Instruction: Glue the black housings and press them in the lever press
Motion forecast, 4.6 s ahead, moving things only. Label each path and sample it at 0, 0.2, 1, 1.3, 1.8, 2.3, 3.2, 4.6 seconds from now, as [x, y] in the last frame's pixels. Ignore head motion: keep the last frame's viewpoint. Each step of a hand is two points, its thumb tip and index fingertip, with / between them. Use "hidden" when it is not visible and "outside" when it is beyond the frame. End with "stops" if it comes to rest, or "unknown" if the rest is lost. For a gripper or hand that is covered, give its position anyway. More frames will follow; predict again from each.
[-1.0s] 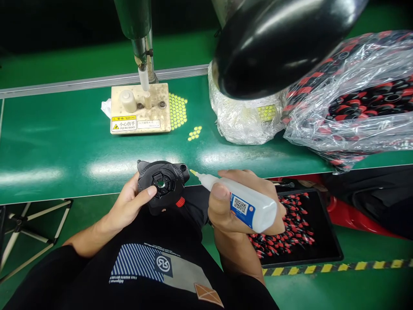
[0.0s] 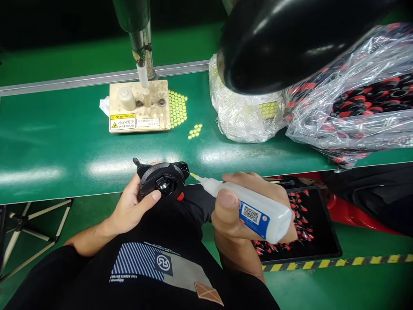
black round housing with red tab: [161, 182] [162, 181] [160, 162] [160, 152] [159, 155] [160, 158] [161, 172] [127, 95]
white glue bottle: [250, 209] [246, 205] [239, 154] [244, 155] stops
left hand: [160, 189]/[160, 169] [159, 191]/[159, 169] [160, 161]/[158, 154] [157, 152]/[159, 145] [156, 154]/[159, 146] [158, 158]/[161, 148] [155, 178]/[161, 165] [128, 94]/[126, 77]
right hand: [210, 184]/[224, 181] [209, 185]/[227, 181] [244, 146]/[235, 149] [255, 159]/[228, 156] [191, 145]/[184, 142] [192, 152]/[190, 151] [181, 171]/[182, 172] unknown

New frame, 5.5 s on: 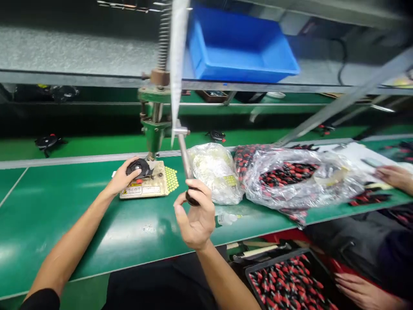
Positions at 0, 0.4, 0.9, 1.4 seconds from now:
black round housing with red tab: [139, 169] [106, 146] hidden hidden
press lever with black knob: [194, 196] [204, 181] stops
left hand: [141, 169]/[139, 159] [107, 143]/[102, 135] unknown
right hand: [178, 202]/[186, 190] [183, 220]/[179, 212] [178, 231]/[174, 234] [184, 194]/[192, 186]

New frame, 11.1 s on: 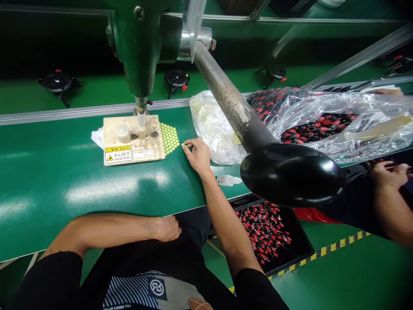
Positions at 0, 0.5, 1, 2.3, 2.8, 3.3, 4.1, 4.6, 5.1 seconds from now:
black round housing with red tab: [58, 84] [58, 84] [58, 84] [58, 84] [61, 138] [63, 184] [132, 195] [158, 207] [164, 218]
white glue bottle: [228, 180] [228, 180] [228, 180] [228, 180] [228, 180] [229, 175] [218, 192] [233, 186] [286, 244]
left hand: [170, 231]/[173, 230] [170, 232]/[174, 230] [170, 232]/[175, 230] [30, 64]/[51, 81] unknown

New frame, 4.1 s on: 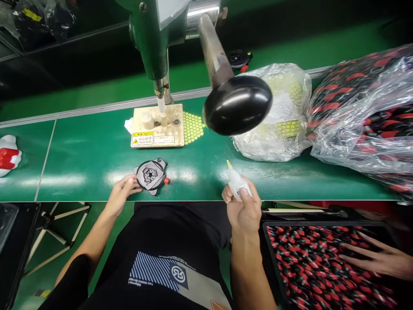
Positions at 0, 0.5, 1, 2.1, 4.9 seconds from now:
black round housing with red tab: [152, 175] [171, 187] [173, 195] [173, 197] [171, 199]
white glue bottle: [238, 183] [257, 177] [277, 212] [244, 202] [314, 229]
left hand: [136, 177]/[141, 177] [168, 183]/[171, 181] [170, 193]/[173, 193] [170, 195]/[172, 193] [165, 205]/[167, 189]
right hand: [239, 186]/[234, 177] [271, 176]/[249, 173] [242, 193]/[239, 185] [211, 187]/[219, 188] [242, 201]/[231, 194]

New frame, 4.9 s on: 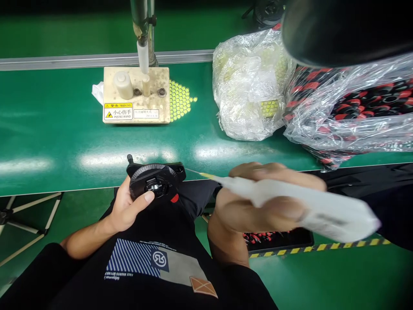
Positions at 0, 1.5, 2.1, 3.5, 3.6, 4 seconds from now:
black round housing with red tab: [155, 183] [160, 154] [160, 155] [157, 157] [152, 160] [114, 81]
white glue bottle: [303, 207] [238, 156] stops
small yellow cap: [195, 99] hidden [203, 122] [176, 161] [171, 165] hidden
left hand: [149, 191]/[151, 173] [159, 153]/[166, 144] [160, 158]/[169, 146] [157, 155]/[151, 135] [150, 157]/[145, 133] [111, 74]/[107, 58]
right hand: [236, 183]/[220, 175] [195, 98]/[191, 97] [202, 121]/[203, 123] [174, 158]/[175, 166] [174, 161]/[170, 163] [174, 160]/[169, 163]

